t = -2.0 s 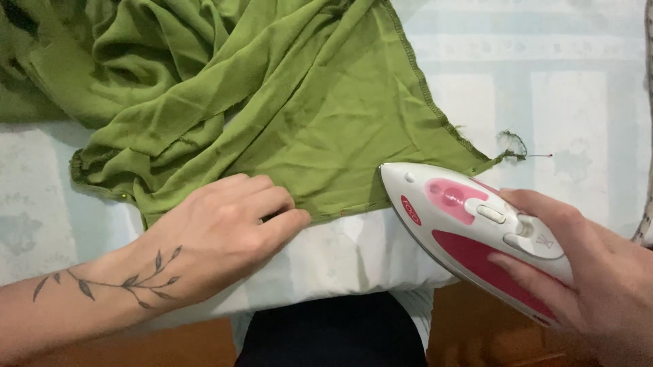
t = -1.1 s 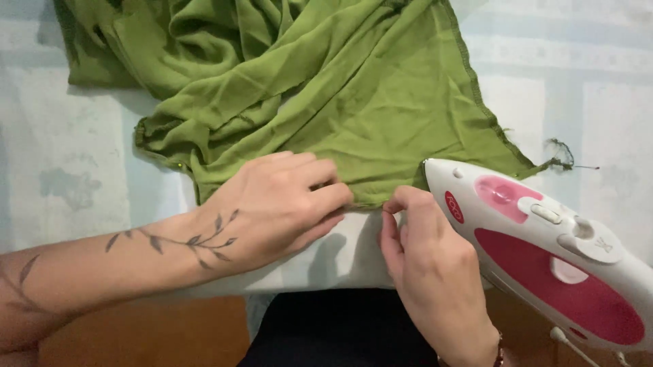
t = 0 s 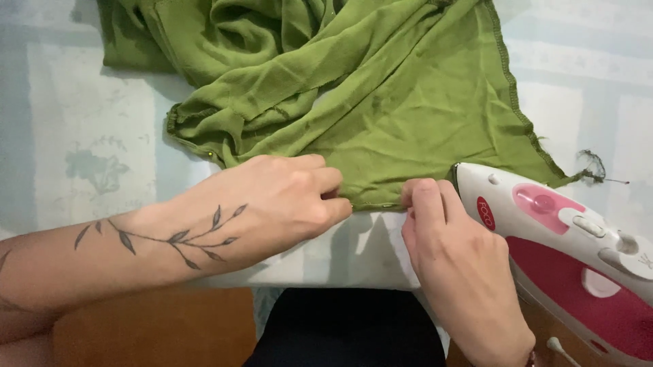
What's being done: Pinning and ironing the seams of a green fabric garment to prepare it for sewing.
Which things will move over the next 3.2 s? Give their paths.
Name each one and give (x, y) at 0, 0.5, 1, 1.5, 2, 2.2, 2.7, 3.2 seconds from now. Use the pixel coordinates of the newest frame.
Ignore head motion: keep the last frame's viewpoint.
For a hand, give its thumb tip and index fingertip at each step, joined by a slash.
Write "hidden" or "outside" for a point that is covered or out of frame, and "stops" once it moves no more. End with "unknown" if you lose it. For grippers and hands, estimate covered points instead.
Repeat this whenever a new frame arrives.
white and pink iron: (566, 255) (566, 255) (566, 255) (566, 255) (566, 255) (566, 255) (574, 258) (530, 279)
red-headed pin: (388, 206) (398, 208) (512, 196) (613, 185) stops
left hand: (292, 197)/(304, 216) (287, 199)/(290, 225) (276, 193)/(294, 214) (268, 200)/(338, 205) (288, 209)/(345, 203) (290, 215)/(335, 207) (306, 195)/(287, 223) (305, 193)/(288, 223)
right hand: (411, 214)/(415, 205) (427, 216)/(422, 210) (625, 270)/(644, 311) (644, 193)/outside (652, 209)/(650, 205) (618, 238)/(598, 272) (572, 280)/(591, 211) (539, 320)/(558, 242)

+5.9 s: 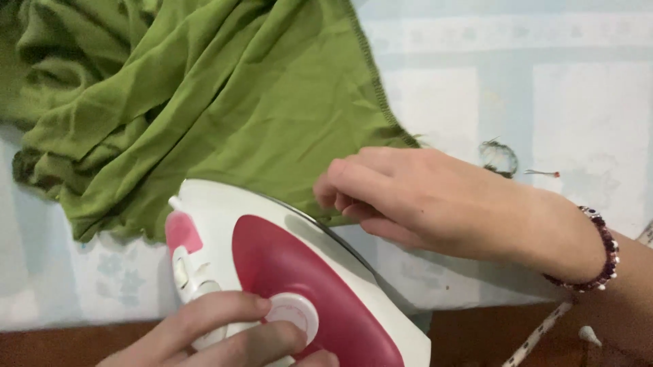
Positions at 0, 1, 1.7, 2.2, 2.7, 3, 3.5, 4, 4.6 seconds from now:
white and pink iron: (286, 280) (272, 300) (314, 304) (313, 305) (312, 316) (309, 321) (317, 301) (327, 289) (375, 292)
yellow-headed pin: hidden hidden (469, 137) (540, 173) (530, 185) hidden hidden hidden hidden
left hand: outside/(322, 326) outside outside outside outside outside (302, 364)/(343, 352) (322, 341)/(343, 352) (365, 334)/(411, 348)
right hand: (356, 214)/(336, 205) (334, 226)/(329, 222) (504, 146)/(505, 130) (577, 178)/(597, 170) (542, 195)/(546, 164) (560, 143)/(556, 128) (455, 193)/(447, 158) (455, 181)/(460, 182) (462, 179)/(452, 167)

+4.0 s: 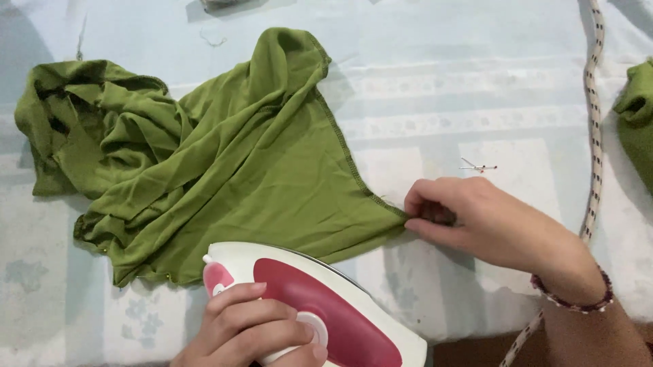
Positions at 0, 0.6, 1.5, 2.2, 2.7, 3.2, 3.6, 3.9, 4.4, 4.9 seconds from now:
white and pink iron: (311, 308) (343, 304) (328, 298) (495, 297) (545, 184) (604, 49) (599, 49) stops
left hand: (306, 345)/(322, 353) (335, 330)/(367, 341) (155, 321)/(152, 318) (157, 309)/(158, 304) (260, 326)/(257, 316) (334, 334)/(334, 333) (335, 334)/(336, 336) (325, 332)/(332, 339) (337, 329)/(343, 332) (343, 329)/(348, 333)
right hand: (412, 228)/(417, 230) (418, 227)/(410, 218) (335, 363)/(316, 247) (499, 322)/(478, 244) unknown

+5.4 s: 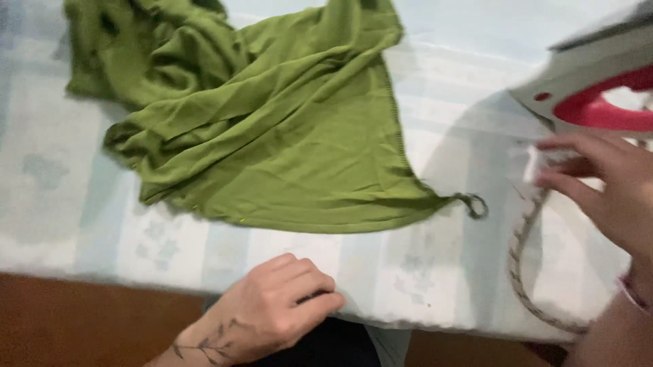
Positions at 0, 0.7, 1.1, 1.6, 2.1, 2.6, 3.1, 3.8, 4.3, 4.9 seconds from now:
yellow-headed pin: hidden hidden hidden hidden (290, 230) (296, 230) (301, 231) (295, 226) (295, 230) (240, 210)
left hand: (332, 293)/(331, 299) (176, 253)/(217, 230) (199, 239)/(236, 227) (240, 216)/(258, 223) (240, 216)/(246, 220) (240, 217)/(256, 214) (240, 216)/(253, 219) (242, 215)/(254, 216) (249, 214)/(247, 234) (275, 232)/(284, 213)
right hand: (537, 177)/(539, 144) (306, 244)/(293, 237) (299, 234)/(291, 232) (297, 239)/(292, 241) (301, 238)/(301, 238) (304, 235)/(303, 234) (310, 237)/(307, 237) (303, 230)/(302, 230) (300, 228)/(320, 217) (466, 197)/(468, 180)

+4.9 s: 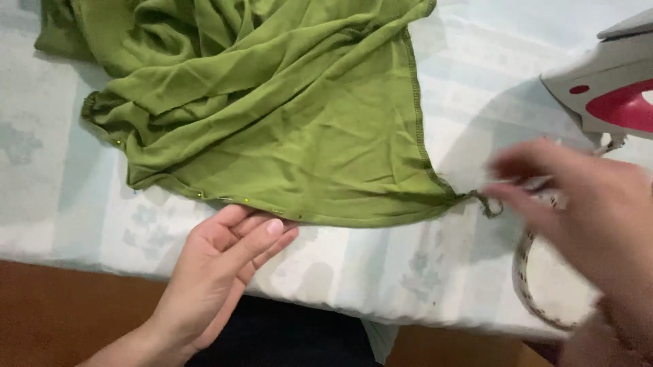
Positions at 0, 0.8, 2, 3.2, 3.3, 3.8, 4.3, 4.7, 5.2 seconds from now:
green fabric garment: (265, 92) (280, 95) (279, 98) (286, 99) (287, 98) (284, 98) (280, 95) (276, 99) (276, 104)
red-headed pin: hidden hidden (352, 229) (354, 224) (356, 223) (230, 171) stops
left hand: (279, 228)/(289, 206) (317, 222)/(323, 226) (312, 224)/(326, 220) (319, 210)/(314, 230) (322, 211)/(316, 231) (300, 208)/(292, 229) (259, 187)/(279, 179) (265, 183)/(280, 182) (309, 216)/(318, 209)
right hand: (484, 199)/(488, 181) (376, 241)/(371, 246) (360, 241)/(368, 229) (366, 217)/(407, 212) (366, 216)/(412, 204) (518, 190)/(525, 162) (552, 157)/(542, 142) (545, 162)/(552, 164) (352, 246)/(356, 235)

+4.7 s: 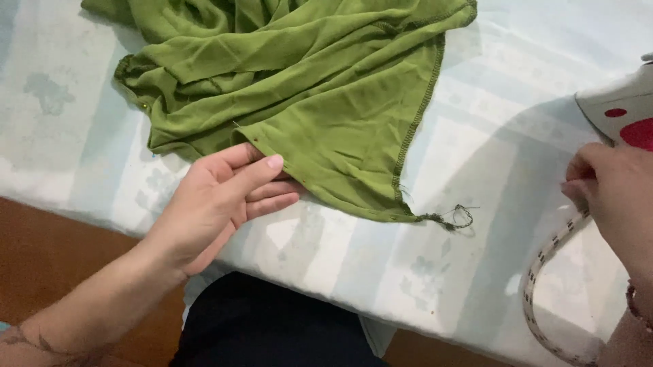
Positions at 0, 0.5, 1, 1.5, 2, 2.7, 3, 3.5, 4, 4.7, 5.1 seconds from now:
yellow-headed pin: hidden (349, 226) (333, 213) (319, 201) (317, 199) (320, 200) (320, 201) (335, 208) (350, 215) hidden hidden
left hand: (279, 162)/(293, 165) (318, 202)/(327, 197) (298, 177)/(304, 160) (279, 173)/(286, 158) (284, 179)/(289, 167) (280, 179)/(287, 167) (291, 182)/(297, 170) (291, 180)/(300, 167) (321, 211)/(331, 199) (249, 212)/(250, 190) (199, 167)/(197, 138)
right hand: (568, 185)/(576, 188) (357, 236)/(363, 226) (384, 205)/(374, 185) (334, 209)/(331, 206) (333, 209)/(328, 205) (329, 205)/(331, 198) (333, 200)/(371, 193) (398, 214)/(411, 185) (502, 227)/(481, 210) (427, 233)/(418, 213) (439, 209)/(437, 190)

